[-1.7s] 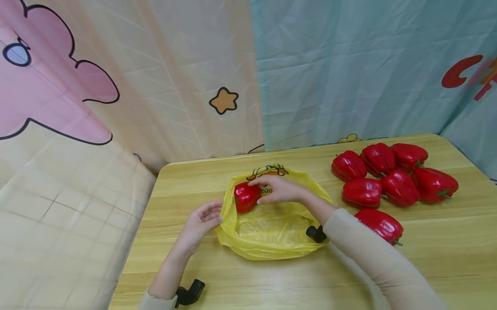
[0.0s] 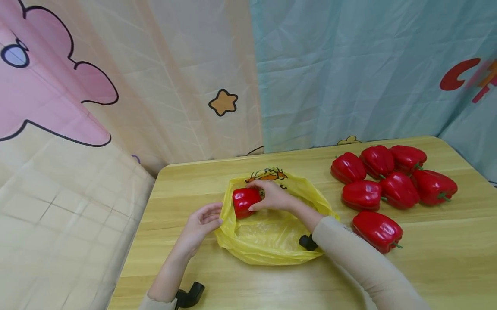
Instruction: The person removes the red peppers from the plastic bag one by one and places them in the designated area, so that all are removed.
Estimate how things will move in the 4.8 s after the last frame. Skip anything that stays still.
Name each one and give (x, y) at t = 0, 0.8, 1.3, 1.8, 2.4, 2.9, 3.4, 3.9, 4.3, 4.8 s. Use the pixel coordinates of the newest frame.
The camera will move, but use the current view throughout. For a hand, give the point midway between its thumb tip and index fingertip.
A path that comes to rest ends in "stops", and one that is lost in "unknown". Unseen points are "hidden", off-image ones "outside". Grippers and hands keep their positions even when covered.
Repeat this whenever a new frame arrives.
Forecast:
red bell pepper: (246, 202) (246, 205) (248, 204) (252, 202) (255, 201) (259, 199) (265, 198) (276, 198) (285, 197) (304, 196)
right hand: (245, 199) (245, 202) (248, 201) (252, 199) (255, 199) (260, 197) (266, 196) (277, 196) (288, 196) (307, 195)

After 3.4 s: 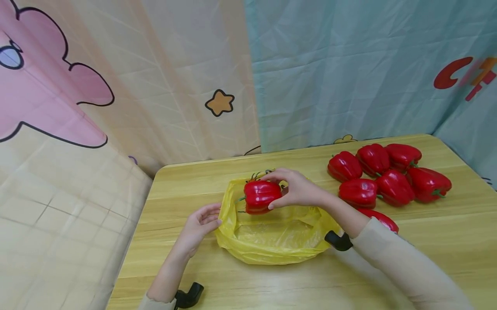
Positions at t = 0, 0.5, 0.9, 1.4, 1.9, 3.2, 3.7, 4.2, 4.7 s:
red bell pepper: (262, 197) (273, 197) (282, 196) (301, 195) (331, 194) (413, 187) (437, 188) (442, 197) (435, 207)
right hand: (263, 195) (274, 195) (285, 195) (303, 194) (337, 194) (427, 184) (445, 183) (449, 191) unknown

